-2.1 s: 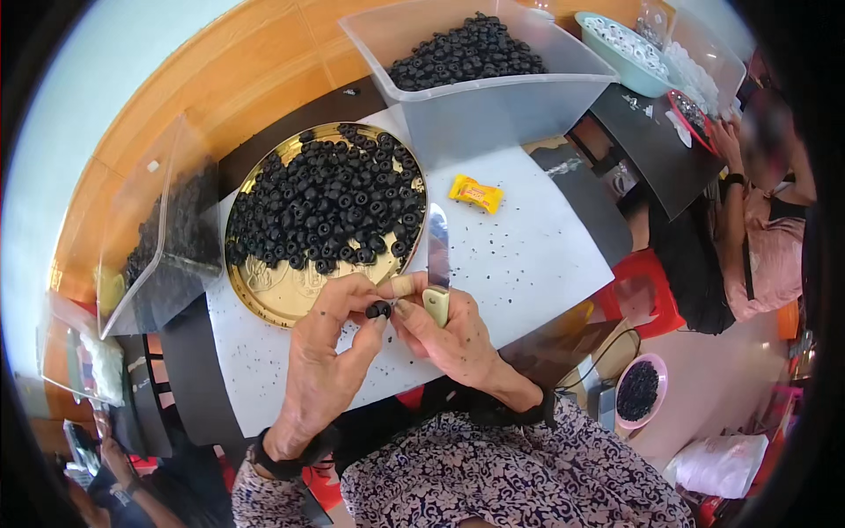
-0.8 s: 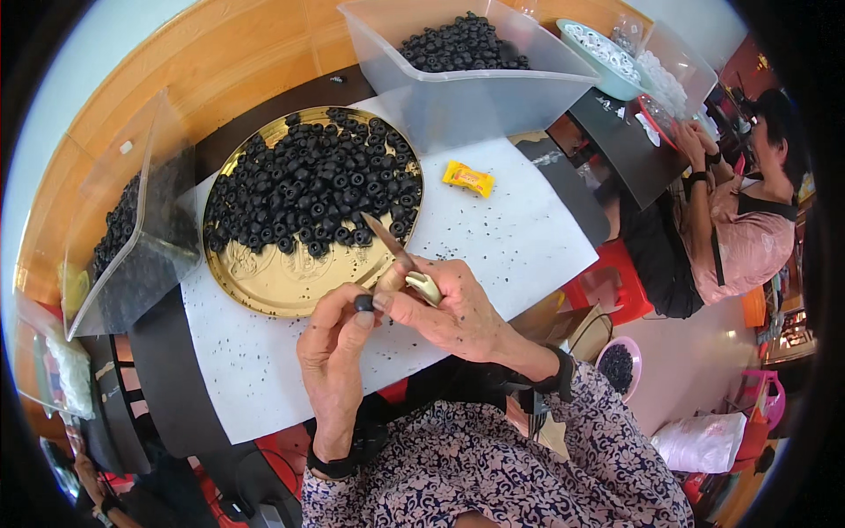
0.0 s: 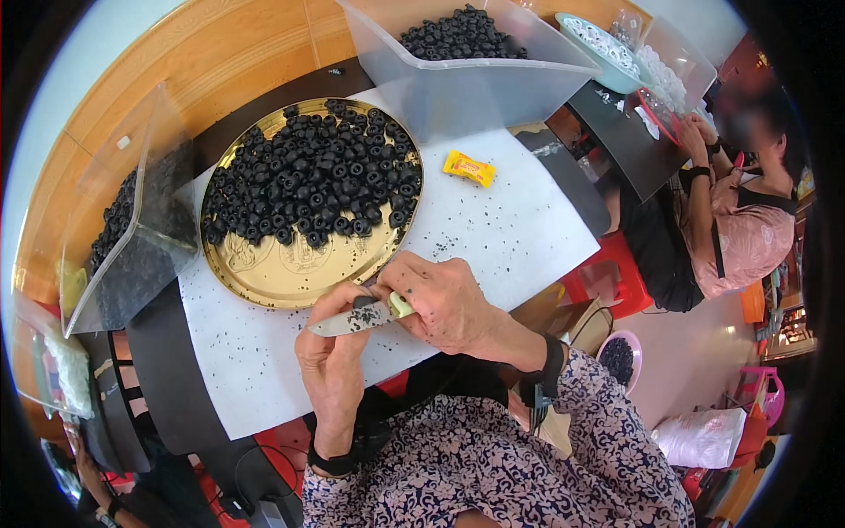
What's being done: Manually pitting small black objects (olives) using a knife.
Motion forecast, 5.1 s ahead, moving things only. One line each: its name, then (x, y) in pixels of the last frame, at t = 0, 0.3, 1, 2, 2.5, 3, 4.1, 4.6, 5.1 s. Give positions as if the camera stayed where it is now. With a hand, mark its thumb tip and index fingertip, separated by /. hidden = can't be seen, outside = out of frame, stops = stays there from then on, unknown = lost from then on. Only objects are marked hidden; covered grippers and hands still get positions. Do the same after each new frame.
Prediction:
small knife with pale green handle: (363, 318) (365, 320) (393, 257) (463, 246) (461, 249) (465, 259) (371, 260) (374, 263) (342, 310)
small black olive: (363, 302) (364, 305) (363, 316) (221, 301) hidden hidden hidden hidden hidden
small black olive: hidden hidden hidden hidden hidden (307, 246) (348, 297) (339, 303) (339, 301)
left hand: (361, 316)/(364, 293) (368, 315)/(365, 295) (364, 328)/(369, 307) (226, 319)/(219, 290) (139, 237)/(133, 205) (305, 254)/(305, 232) (343, 306)/(344, 280) (336, 314)/(342, 289) (335, 310)/(341, 292)
right hand: (396, 305)/(390, 294) (398, 309)/(388, 296) (385, 273)/(390, 264) (420, 266)/(419, 294) (416, 268)/(417, 297) (420, 276)/(420, 301) (361, 289)/(358, 286) (364, 284)/(372, 284) (374, 313)/(369, 287)

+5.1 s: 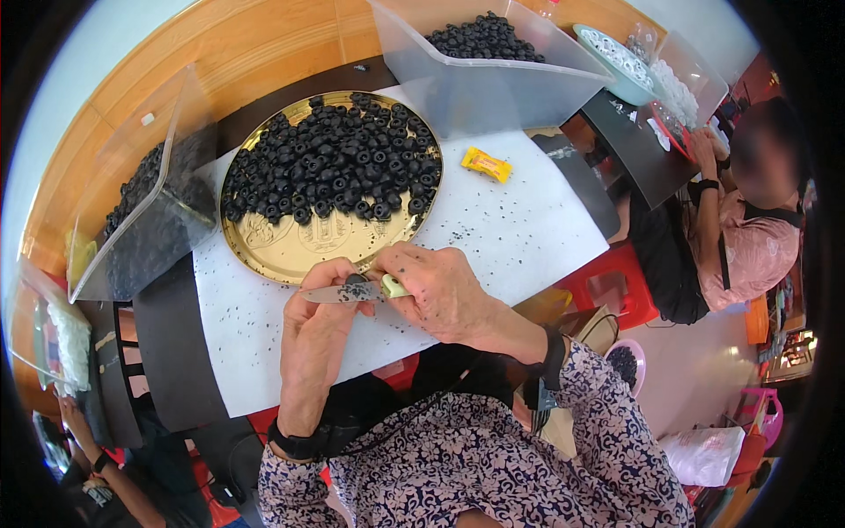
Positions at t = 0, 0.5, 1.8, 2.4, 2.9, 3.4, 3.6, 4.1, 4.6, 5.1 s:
small knife with pale green handle: (357, 292) (353, 298) (387, 241) (384, 249) (379, 252) (423, 235) (426, 237) (431, 251) (436, 265) (431, 280)
small black olive: (355, 280) (355, 282) (369, 304) (363, 300) (363, 302) (279, 283) hidden hidden hidden hidden
left hand: (350, 288)/(358, 271) (354, 295)/(359, 278) (368, 312)/(374, 299) (363, 311)/(370, 290) (369, 313)/(369, 287) (278, 303)/(279, 270) (113, 234)/(117, 209) (252, 211)/(249, 183) (282, 172)/(270, 162) (282, 128)/(276, 114)
right hand: (388, 297)/(385, 270) (388, 298)/(384, 274) (379, 280)/(380, 293) (380, 297)/(384, 305) (376, 301)/(385, 306) (402, 280)/(397, 291) (404, 280)/(404, 294) (400, 291)/(398, 296) (406, 297)/(401, 303) (401, 305)/(401, 306)

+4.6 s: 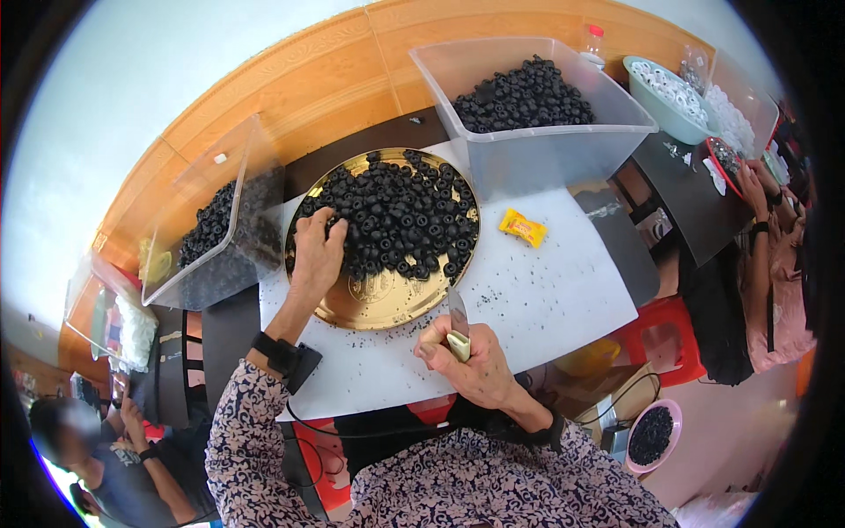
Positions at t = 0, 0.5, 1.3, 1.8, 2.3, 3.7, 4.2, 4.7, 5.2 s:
small knife with pale green handle: (458, 325) (452, 337) (456, 337) (457, 330) (458, 326) (468, 317) (467, 315) (474, 311) (453, 303)
pile of black olives: (391, 218) (395, 224) (396, 225) (396, 225) stops
left hand: (340, 224)/(331, 212) (340, 184)/(336, 170) (334, 170)/(334, 167) (324, 208)/(316, 210) (319, 237)/(312, 233) (316, 305)/(321, 268) (339, 282)/(340, 249) (345, 299)/(346, 286) (348, 317)/(351, 298)

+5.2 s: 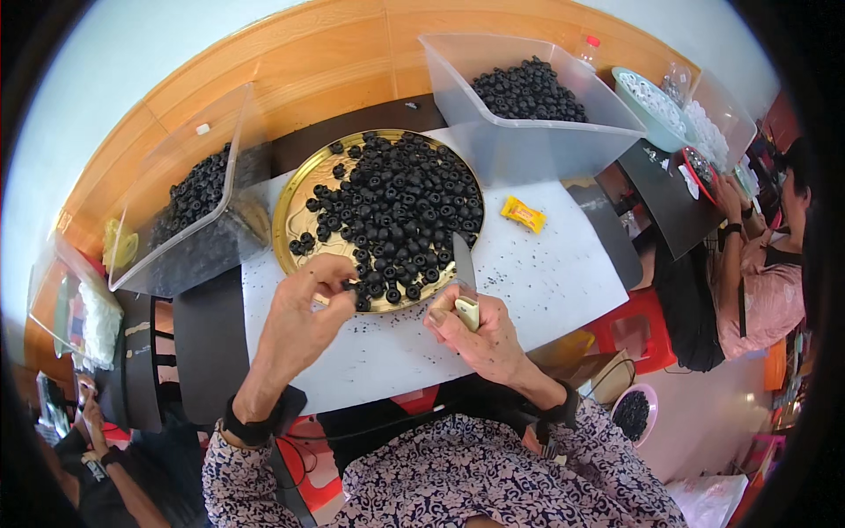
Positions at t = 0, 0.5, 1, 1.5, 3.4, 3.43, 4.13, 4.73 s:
small knife with pale green handle: (465, 284) (412, 271) (443, 274) (455, 266) (392, 326) (387, 316) (424, 316) (390, 353)
small black olive: (349, 285) (386, 327) (394, 310) (399, 312) (404, 353) (417, 378) (392, 350) (390, 338)
left hand: (350, 301)/(354, 280) (380, 331)/(386, 311) (385, 312)/(394, 297) (396, 320)/(395, 293) (398, 365)/(405, 345) (405, 374)/(413, 355) (392, 361)/(395, 339) (387, 351)/(390, 332)
right hand: (433, 319)/(430, 332) (384, 313)/(387, 318) (405, 314)/(401, 307) (414, 299)/(409, 307) (413, 334)/(418, 318) (411, 329)/(416, 314) (405, 350)/(411, 358) (415, 349)/(417, 329)

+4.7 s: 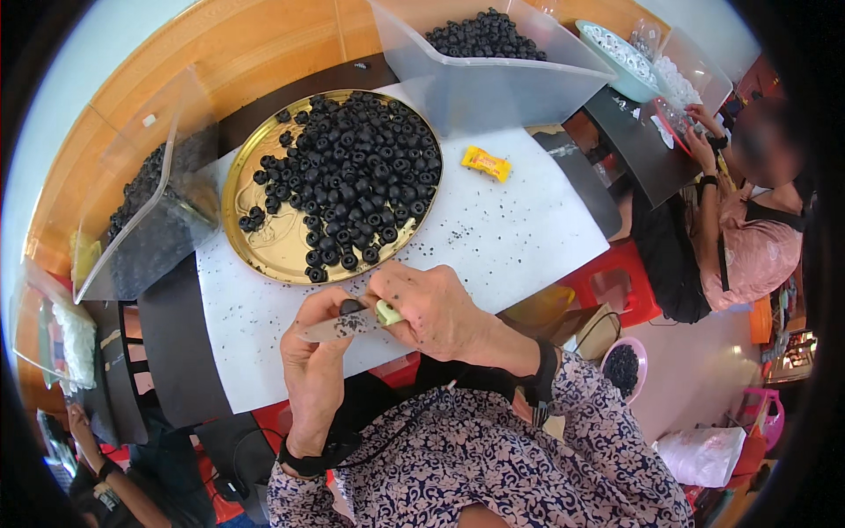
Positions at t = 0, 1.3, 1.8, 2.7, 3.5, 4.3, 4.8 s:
small knife with pale green handle: (353, 323) (386, 273) (382, 299) (428, 261) (434, 263) (399, 263) (422, 260)
small black olive: (350, 308) (343, 328) (352, 321) hidden hidden hidden hidden
small black olive: hidden hidden hidden hidden (318, 273) (365, 298) (362, 300)
left hand: (349, 322)/(349, 301) (345, 340)/(348, 322) (357, 331)/(357, 309) (122, 208)/(105, 179) (309, 269)/(307, 256) (356, 290)/(366, 281) (364, 311)/(367, 289)
right hand: (380, 317)/(378, 294) (376, 292)/(388, 289) (361, 325)/(377, 325) (389, 285)/(390, 304) (395, 287)/(389, 306) (372, 313)/(383, 300) (380, 303)/(384, 295)

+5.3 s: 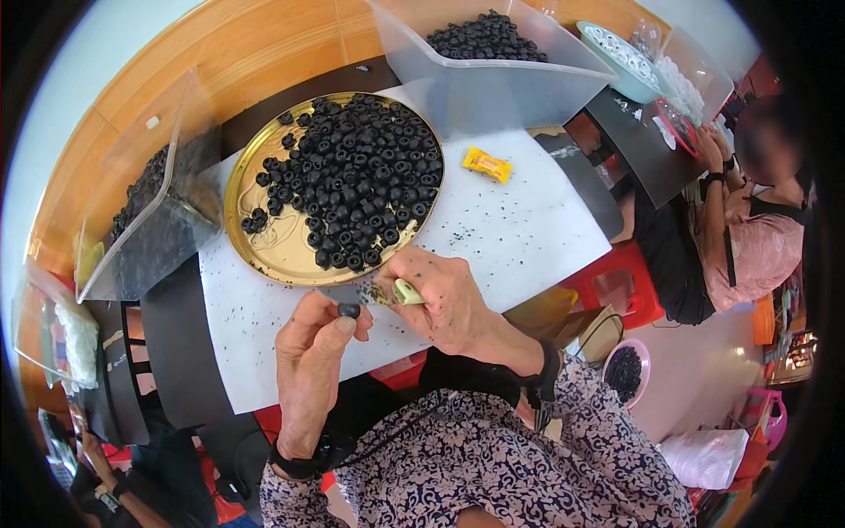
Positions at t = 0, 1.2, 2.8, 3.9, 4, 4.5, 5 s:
small knife with pale green handle: (371, 293) (356, 312) (453, 231) (470, 239) (467, 238) (464, 238) (370, 284)
small black olive: (349, 310) (362, 325) (364, 308) hidden hidden hidden hidden
small black olive: hidden hidden hidden hidden hidden (308, 241) (352, 311)
left hand: (348, 320)/(356, 300) (361, 337)/(365, 313) (356, 318)/(372, 303) (303, 249)/(315, 231) (296, 246)/(305, 230) (297, 248)/(307, 228) (357, 324)/(355, 290)
right hand: (387, 301)/(391, 282) (379, 297)/(386, 281) (406, 258)/(398, 283) (425, 258)/(413, 283) (420, 258)/(410, 287) (419, 260)/(408, 285) (361, 301)/(357, 299)

